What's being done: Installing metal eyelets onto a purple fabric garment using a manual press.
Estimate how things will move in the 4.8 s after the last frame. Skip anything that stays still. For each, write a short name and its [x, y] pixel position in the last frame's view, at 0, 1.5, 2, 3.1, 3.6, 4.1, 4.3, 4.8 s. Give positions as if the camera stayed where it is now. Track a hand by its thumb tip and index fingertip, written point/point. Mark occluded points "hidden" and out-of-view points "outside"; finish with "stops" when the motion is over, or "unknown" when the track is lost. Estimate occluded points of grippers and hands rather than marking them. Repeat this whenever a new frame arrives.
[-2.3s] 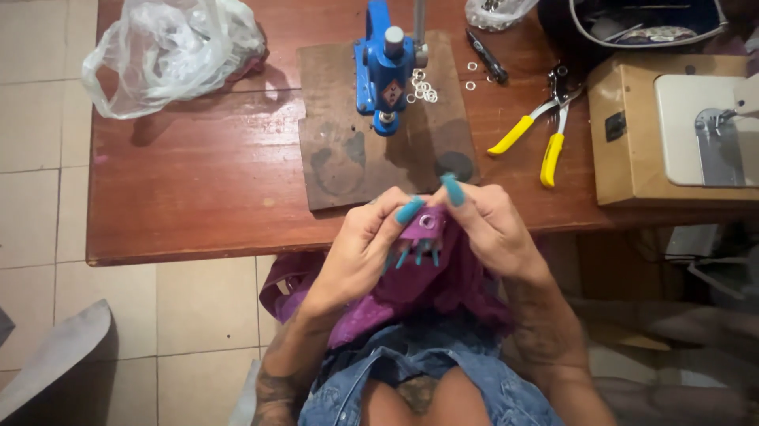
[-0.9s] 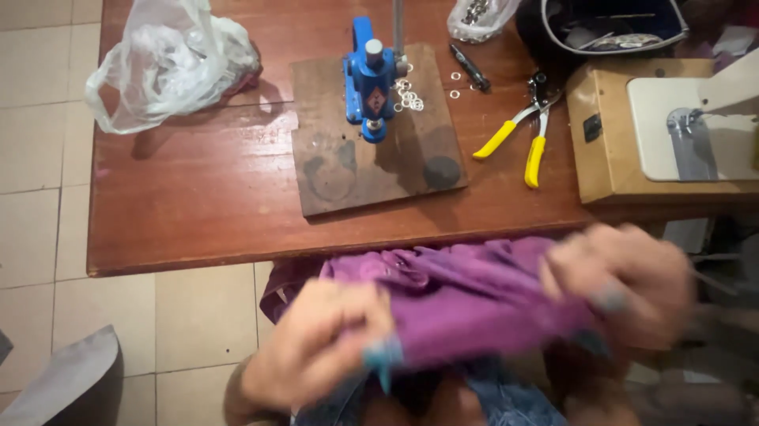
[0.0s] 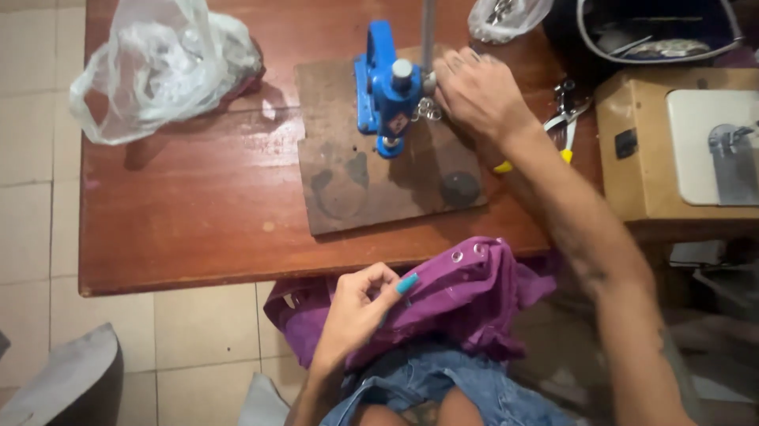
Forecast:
purple fabric garment: [433, 305] [423, 314] [418, 325] [422, 324] [415, 319] [407, 282] [403, 280] [400, 278]
left hand: [408, 282]/[398, 298] [401, 286]/[396, 303] [397, 294]/[396, 310] [389, 262]/[395, 269] [375, 221]/[380, 223] [353, 138]/[356, 160] [351, 131]/[351, 154] [373, 139]/[370, 148]
right hand: [433, 86]/[444, 74] [420, 124]/[413, 149] [401, 121]/[390, 133] [462, 256]/[467, 271] [435, 220]/[441, 234] [435, 128]/[430, 147] [428, 128]/[424, 146] [411, 130]/[413, 147]

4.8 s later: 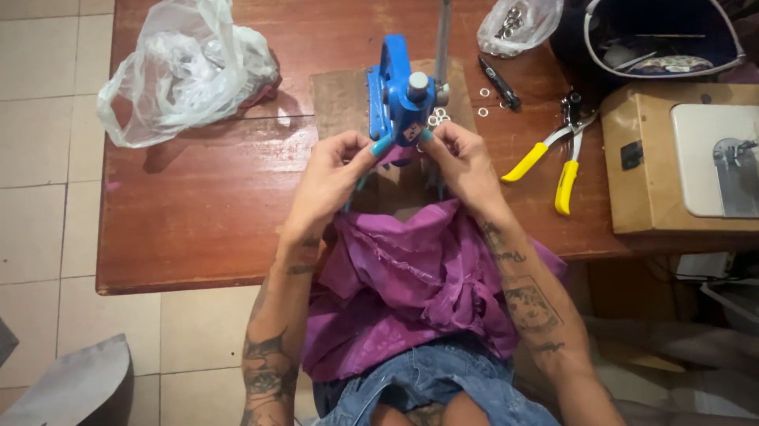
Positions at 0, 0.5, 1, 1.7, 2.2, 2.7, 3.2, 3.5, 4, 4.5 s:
purple fabric garment: [409, 282] [412, 282] [414, 281] [414, 283] [419, 281] [425, 280] [429, 276] [433, 280] [431, 291] [434, 292]
left hand: [385, 147]/[383, 156] [386, 147]/[383, 157] [383, 146]/[380, 157] [421, 149]/[405, 93] [420, 151]/[398, 106] [420, 148]/[404, 113] [415, 153]/[399, 112] [407, 156]/[394, 109] [408, 156]/[395, 107] [419, 155]/[402, 115]
right hand: [422, 139]/[424, 156] [414, 139]/[420, 159] [416, 139]/[420, 150] [417, 141]/[419, 145] [419, 140]/[420, 147] [417, 139]/[417, 149] [475, 107]/[482, 111] [456, 104]/[484, 96] [447, 72]/[477, 54] [450, 76]/[468, 83]

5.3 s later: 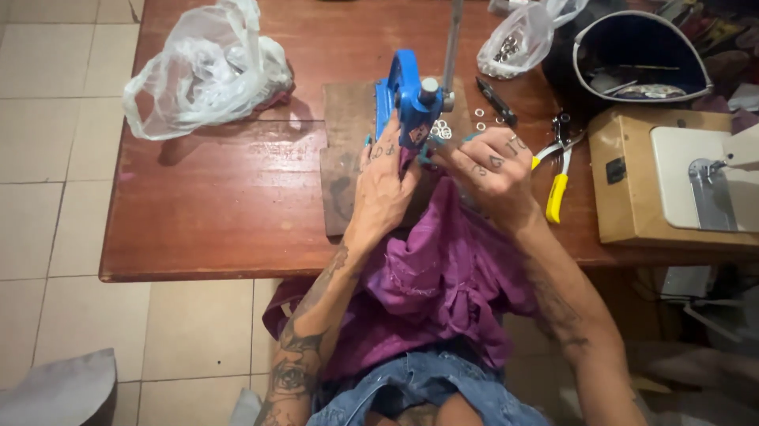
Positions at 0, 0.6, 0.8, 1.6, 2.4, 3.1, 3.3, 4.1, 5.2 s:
purple fabric garment: [427, 286] [424, 285] [424, 285] [423, 297] [408, 259] [411, 248] [413, 255] [431, 305] [426, 330]
metal lever of the blue hand press: [453, 41] [453, 41] [453, 41] [453, 41] [453, 41] [453, 41] [453, 41] [453, 41] [572, 164]
left hand: [420, 162]/[413, 123] [418, 164]/[408, 122] [414, 166]/[408, 122] [417, 165]/[416, 127] [381, 170]/[396, 174] [378, 142]/[383, 157] [376, 147]/[379, 164] [371, 50]/[377, 64] [643, 150]/[605, 162]
right hand: [438, 150]/[449, 154] [411, 157]/[417, 153] [415, 153]/[419, 151] [400, 154]/[411, 145] [404, 153]/[416, 155] [401, 151]/[424, 154] [403, 154]/[425, 155] [404, 160]/[421, 157] [455, 147]/[471, 135]

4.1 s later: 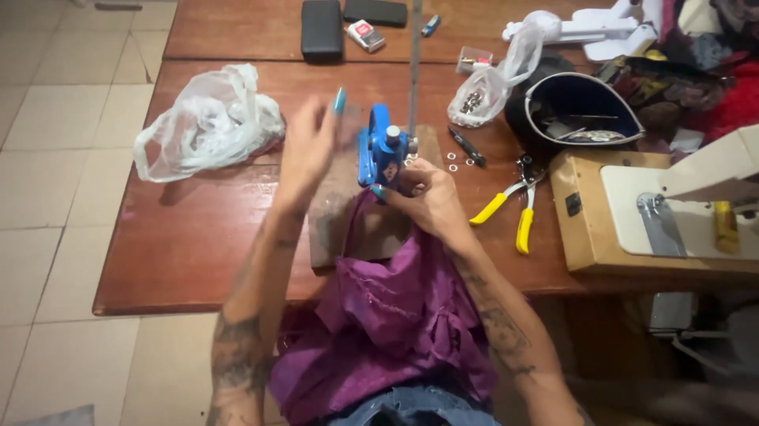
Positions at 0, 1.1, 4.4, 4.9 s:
purple fabric garment: [397, 319] [393, 343] [433, 303] [433, 303]
metal lever of the blue hand press: [415, 59] [458, 183] [460, 37] [450, 64]
left hand: [344, 104]/[351, 115] [493, 165]/[483, 177] outside [353, 113]/[353, 106]
right hand: [377, 195]/[393, 192] [422, 183]/[435, 172] [381, 136]/[384, 98] [457, 197]/[453, 176]

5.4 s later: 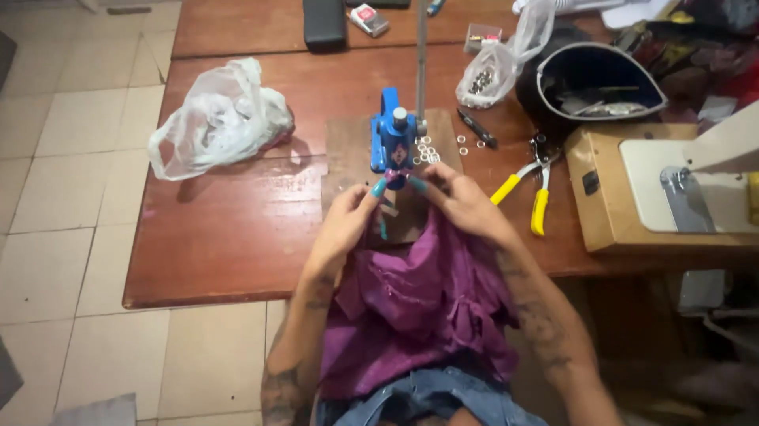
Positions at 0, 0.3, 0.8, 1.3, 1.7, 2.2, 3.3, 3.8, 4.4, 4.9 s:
purple fabric garment: [415, 302] [419, 299] [422, 295] [422, 322] [417, 331] [417, 319] [403, 325] [402, 328] [411, 316] [432, 323]
small metal eyelet: hidden hidden [413, 248] [416, 284] [412, 276] [408, 266] hidden [415, 267] [411, 253] hidden
left hand: [380, 188]/[385, 198] [373, 176]/[377, 188] [419, 271]/[415, 247] [419, 297]/[419, 285] [423, 289]/[425, 292] [409, 258]/[413, 285] [410, 252]/[397, 295] [410, 251]/[398, 291] [401, 243]/[405, 269] [406, 250]/[409, 277]
right hand: [418, 186]/[416, 180] [421, 170]/[419, 176] [452, 233]/[446, 236] [447, 242]/[445, 247] [441, 240]/[441, 248] [441, 233]/[440, 230] [418, 276]/[433, 260] [418, 280]/[439, 259] [418, 268]/[438, 263] [485, 221]/[491, 209]

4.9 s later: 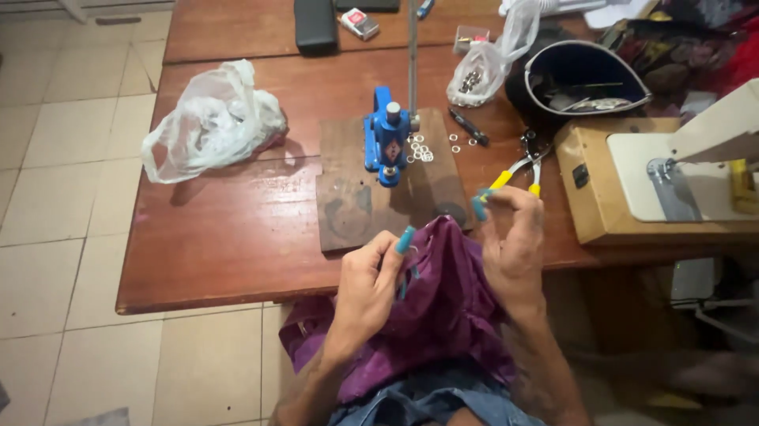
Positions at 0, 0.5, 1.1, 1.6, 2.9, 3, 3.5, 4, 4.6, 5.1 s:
purple fabric garment: [433, 310] [427, 335] [420, 322] [418, 297] [413, 298] [412, 298] [415, 304] [414, 307] [411, 314] [412, 316]
small metal eyelet: hidden hidden [441, 243] [424, 229] [423, 229] [423, 229] [424, 232] stops
left hand: [405, 242]/[408, 270] [396, 289]/[400, 291] [369, 237]/[361, 271] [366, 226]/[361, 255] [364, 225]/[360, 254] [364, 225]/[360, 254] [365, 228]/[369, 256] stops
right hand: [482, 213]/[487, 201] [464, 252]/[481, 275] [456, 230]/[477, 260] [422, 116]/[428, 115] [421, 119]/[444, 101] [425, 114]/[449, 102] [430, 118]/[447, 116] [410, 171]/[412, 168] [390, 175]/[392, 159] [414, 172]/[420, 164]

